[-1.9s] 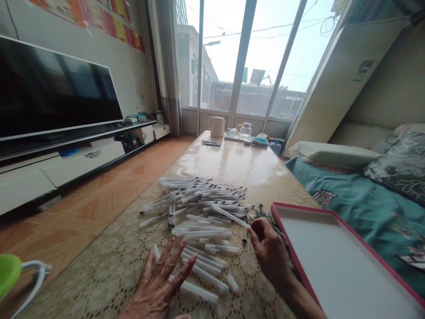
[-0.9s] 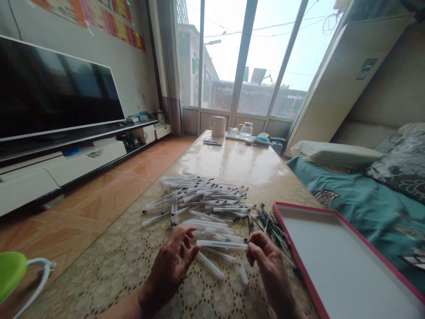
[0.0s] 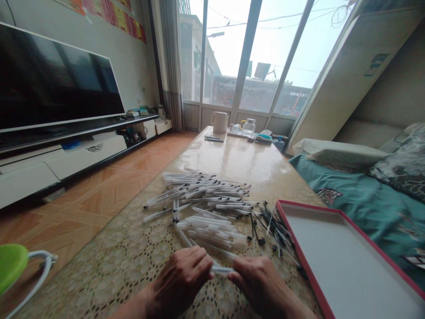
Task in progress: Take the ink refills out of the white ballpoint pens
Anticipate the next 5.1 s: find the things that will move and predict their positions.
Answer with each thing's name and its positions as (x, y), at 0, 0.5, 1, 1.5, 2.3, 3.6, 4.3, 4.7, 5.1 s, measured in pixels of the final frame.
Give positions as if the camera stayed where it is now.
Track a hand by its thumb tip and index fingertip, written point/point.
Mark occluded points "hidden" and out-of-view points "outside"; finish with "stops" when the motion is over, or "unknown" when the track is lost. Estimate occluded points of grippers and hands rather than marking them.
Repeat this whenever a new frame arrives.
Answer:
white ballpoint pen: (222, 270) (238, 257) (242, 238) (217, 256) (216, 245) stops
left hand: (211, 270)/(208, 275) (201, 240)/(189, 265) (201, 249)/(210, 235) (220, 259)/(220, 253) (208, 242)/(208, 242) stops
right hand: (229, 274)/(239, 284) (246, 260)/(257, 269) (246, 247)/(244, 250) (227, 265)/(226, 273) (241, 247)/(244, 264) (240, 248)/(240, 255) (241, 248)/(239, 253) stops

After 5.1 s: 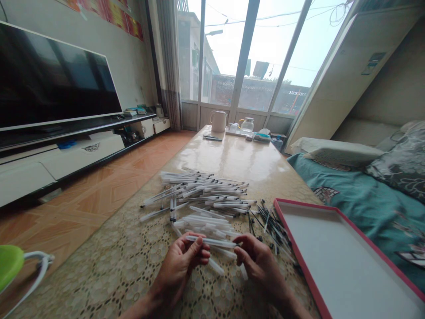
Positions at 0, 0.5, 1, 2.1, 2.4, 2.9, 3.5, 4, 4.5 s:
white ballpoint pen: (212, 242) (211, 240) (204, 234) (202, 236) hidden hidden hidden hidden hidden
white ballpoint pen: hidden hidden hidden (224, 205) (222, 206) (224, 220) (217, 263) (239, 240) (213, 254)
ink refill with black end plug: hidden (239, 245) (251, 228) hidden hidden hidden hidden hidden hidden
left hand: (205, 239)/(204, 240) (203, 239)/(202, 239) (198, 235)/(196, 235) (200, 236)/(195, 228) (200, 237)/(197, 232) (206, 242)/(205, 240) (214, 253)/(211, 263) (209, 244)/(208, 241) (215, 257)/(218, 248)
right hand: (236, 246)/(234, 249) (239, 242)/(243, 244) (271, 225)/(273, 230) (240, 220)/(233, 217) (236, 208)/(231, 208) (236, 230)/(231, 231) (226, 271)/(228, 286) (247, 249)/(244, 257) (223, 263)/(224, 273)

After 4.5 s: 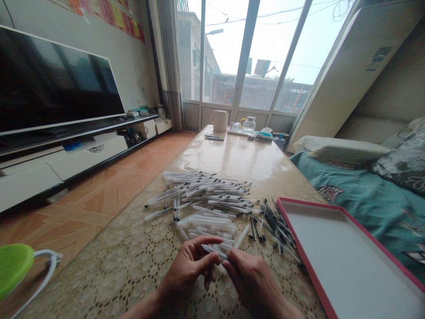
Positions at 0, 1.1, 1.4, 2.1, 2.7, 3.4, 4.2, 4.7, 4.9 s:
white ballpoint pen: (217, 253) (216, 241) stops
ink refill with black end plug: hidden hidden hidden hidden hidden hidden (242, 247) (279, 223) (273, 219)
left hand: (220, 256)/(222, 247) (207, 237)/(207, 238) (207, 237)/(207, 239) (207, 236)/(207, 239) (208, 237)/(207, 239) (208, 237)/(207, 238) (206, 236)/(206, 236) (209, 237)/(207, 235) (208, 236)/(202, 220)
right hand: (227, 262)/(228, 272) (245, 248)/(245, 265) (243, 249)/(243, 261) (243, 249)/(241, 255) (242, 250)/(240, 249) (242, 249)/(239, 252) (243, 245)/(247, 255) (295, 224)/(299, 227) (287, 226)/(291, 220)

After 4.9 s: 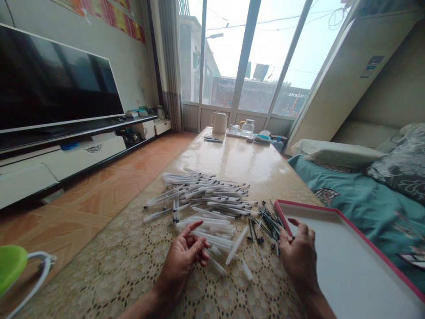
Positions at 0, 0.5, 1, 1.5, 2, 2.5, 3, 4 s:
white ballpoint pen: hidden hidden (229, 211) (228, 215) (222, 249) (220, 260) (222, 260) (240, 239)
left hand: (207, 237)/(201, 222) (207, 237)/(204, 229) (206, 237)/(205, 233) (208, 236)/(206, 236) (213, 244)/(212, 245) (215, 248)/(211, 258) (214, 247)/(212, 258) (206, 231)/(203, 222)
right hand: (284, 227)/(288, 222) (254, 232)/(248, 226) (243, 214)/(240, 216) (241, 221)/(238, 223) (237, 256)/(233, 258) (230, 267)/(233, 276) (234, 266)/(238, 275) (247, 247)/(247, 254)

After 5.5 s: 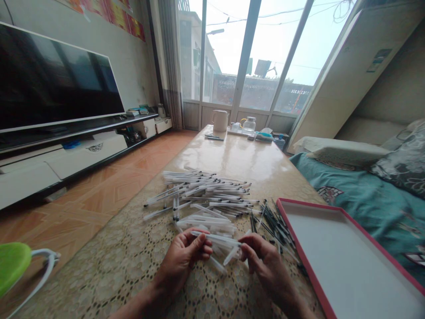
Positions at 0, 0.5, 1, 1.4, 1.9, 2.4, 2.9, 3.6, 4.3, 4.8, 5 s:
white ballpoint pen: hidden hidden hidden hidden hidden hidden hidden hidden (226, 206) (226, 216) (225, 217)
ink refill with black end plug: hidden hidden hidden hidden hidden hidden (245, 239) (274, 223) hidden hidden hidden
left hand: (207, 237)/(208, 235) (208, 236)/(208, 236) (208, 236)/(208, 236) (208, 236)/(208, 234) (208, 237)/(208, 236) (207, 235)/(207, 234) (205, 233)/(205, 231) (199, 228)/(190, 213) (203, 232)/(201, 226) (204, 232)/(203, 229) (205, 233)/(204, 229)
right hand: (243, 246)/(242, 255) (243, 245)/(242, 258) (243, 245)/(242, 255) (242, 246)/(240, 251) (243, 246)/(242, 257) (242, 244)/(243, 253) (249, 238)/(253, 246) (288, 226)/(289, 217) (242, 214)/(236, 216) (240, 220)/(236, 218) (240, 221)/(236, 220)

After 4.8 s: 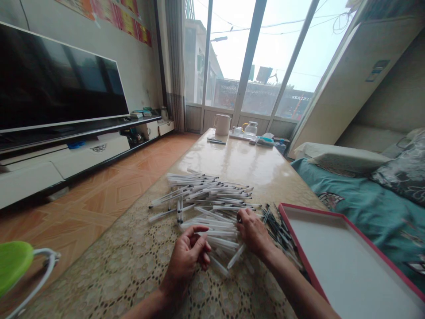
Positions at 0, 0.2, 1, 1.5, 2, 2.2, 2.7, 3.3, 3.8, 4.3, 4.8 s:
white ballpoint pen: (229, 219) (229, 220) (227, 244) (228, 268) (227, 266) (242, 256) (255, 244) (241, 248) (224, 246) (221, 244) (221, 244)
translucent pen cap: hidden hidden hidden hidden hidden (200, 237) (185, 217) hidden hidden hidden hidden
left hand: (210, 234)/(208, 231) (210, 235)/(209, 232) (214, 239)/(212, 241) (225, 258)/(224, 269) (223, 253)/(219, 263) (207, 236)/(205, 245) (192, 218)/(188, 209) (210, 238)/(210, 232) (217, 243)/(219, 244) (214, 238)/(214, 243) (215, 239)/(214, 241)
right hand: (244, 224)/(239, 222) (243, 225)/(239, 224) (248, 252)/(247, 254) (233, 275)/(235, 299) (235, 274)/(237, 281) (252, 263)/(257, 273) (257, 251)/(257, 259) (247, 257)/(243, 262) (247, 255)/(244, 266) (245, 255)/(247, 262) (247, 254)/(246, 264)

